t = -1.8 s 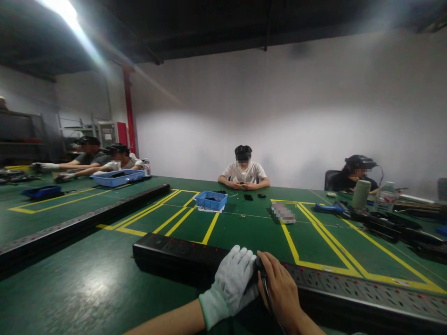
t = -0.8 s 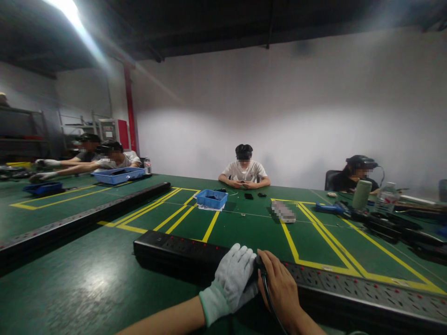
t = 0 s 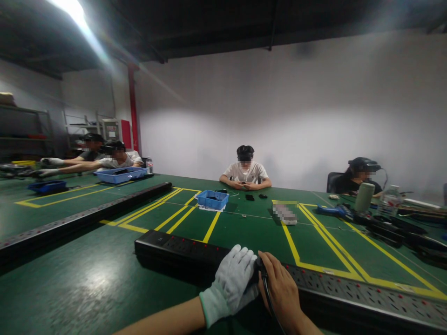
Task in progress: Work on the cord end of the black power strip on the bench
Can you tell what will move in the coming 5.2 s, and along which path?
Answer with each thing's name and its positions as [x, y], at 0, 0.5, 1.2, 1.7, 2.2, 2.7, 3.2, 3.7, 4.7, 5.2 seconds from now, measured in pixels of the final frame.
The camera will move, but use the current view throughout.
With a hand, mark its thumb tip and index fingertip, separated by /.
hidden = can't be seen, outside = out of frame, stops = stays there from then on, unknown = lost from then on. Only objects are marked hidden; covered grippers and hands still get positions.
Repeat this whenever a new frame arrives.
black power cord with plug: [261, 265] [261, 264] [260, 265] [260, 265] [259, 264] [260, 266] [260, 265] [260, 266] [251, 249] [245, 255]
left hand: [260, 284]/[258, 257] [258, 284]/[258, 259] [258, 283]/[257, 259] [258, 282]/[257, 258] [259, 283]/[257, 258] [256, 285]/[257, 259] [255, 284]/[257, 259] [255, 285]/[257, 259] [235, 277]/[234, 251] [234, 277]/[234, 251]
right hand: [262, 273]/[259, 253] [264, 274]/[259, 253] [262, 274]/[259, 253] [263, 274]/[259, 253] [263, 274]/[259, 253] [263, 275]/[259, 254] [264, 275]/[259, 253] [267, 272]/[260, 253] [249, 246]/[247, 246] [247, 255]/[244, 247]

